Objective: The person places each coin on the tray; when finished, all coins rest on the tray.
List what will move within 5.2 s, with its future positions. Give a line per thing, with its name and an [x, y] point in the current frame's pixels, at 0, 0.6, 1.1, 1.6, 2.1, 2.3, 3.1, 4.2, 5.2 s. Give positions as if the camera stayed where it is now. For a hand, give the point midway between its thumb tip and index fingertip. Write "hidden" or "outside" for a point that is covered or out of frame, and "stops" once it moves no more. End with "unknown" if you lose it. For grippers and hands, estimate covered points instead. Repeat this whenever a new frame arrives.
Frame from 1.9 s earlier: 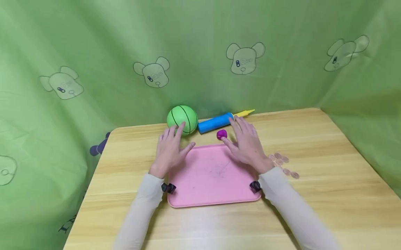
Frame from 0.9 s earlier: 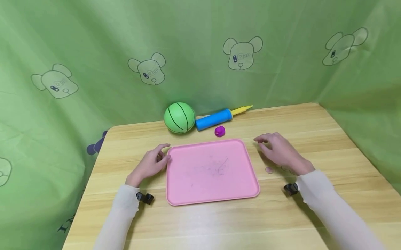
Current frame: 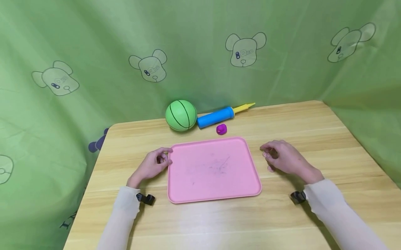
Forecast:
small copper coin: [265, 155] [265, 155] [265, 155] [265, 154] [263, 152] [259, 152] [211, 150] [185, 154] [185, 156]
right hand: [271, 153] [269, 153] [269, 153] [270, 154] [269, 154] [265, 153] [217, 150] [193, 152] [200, 148]

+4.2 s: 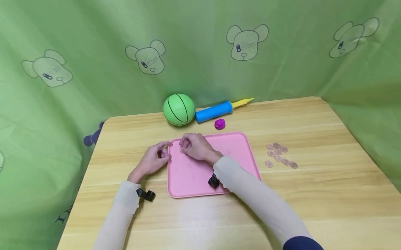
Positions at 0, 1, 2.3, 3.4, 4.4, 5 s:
small copper coin: [269, 164] [269, 164] [269, 164] [269, 164] [271, 159] [246, 152]
right hand: [191, 148] [198, 144] [261, 138] [274, 161] [274, 161] [253, 150]

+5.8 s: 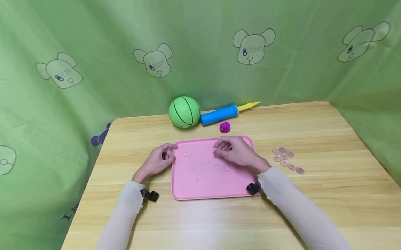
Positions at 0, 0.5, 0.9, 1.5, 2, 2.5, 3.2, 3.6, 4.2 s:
small copper coin: [216, 153] [202, 151] [195, 152] stops
right hand: [224, 151] [210, 146] [203, 149] [205, 148] [206, 148] [211, 148] [241, 139] [260, 135] [281, 137]

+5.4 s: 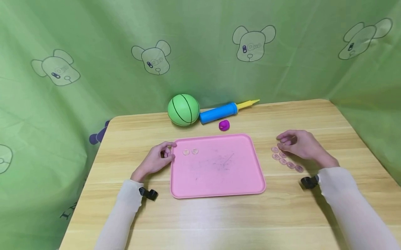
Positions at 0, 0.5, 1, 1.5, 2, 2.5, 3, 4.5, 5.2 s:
small copper coin: [281, 147] [281, 145] [273, 141] [250, 144] [227, 146] [211, 149] [205, 149] stops
right hand: [286, 144] [284, 142] [279, 137] [258, 138] [236, 141] [219, 145] [212, 147] [232, 141] [255, 143]

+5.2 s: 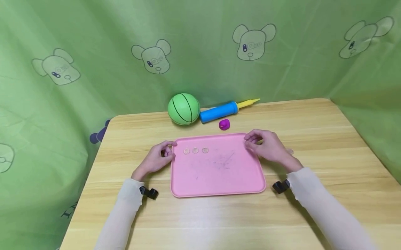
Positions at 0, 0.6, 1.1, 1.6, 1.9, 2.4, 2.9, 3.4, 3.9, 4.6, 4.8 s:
small copper coin: [275, 149] [275, 149] [275, 149] [275, 148] [275, 146] [278, 143] [277, 146] [264, 142] [245, 143] [222, 145] [217, 147]
right hand: [255, 142] [272, 142] [281, 144] [281, 146] [280, 143] [280, 143] [281, 143] [271, 139] [253, 140] [230, 143] [226, 144]

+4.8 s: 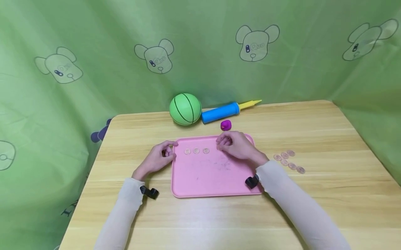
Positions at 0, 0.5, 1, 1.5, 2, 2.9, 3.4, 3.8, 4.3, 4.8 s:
right hand: [227, 145] [225, 146] [225, 144] [232, 143] [245, 143] [277, 143] [293, 142] [296, 149] stops

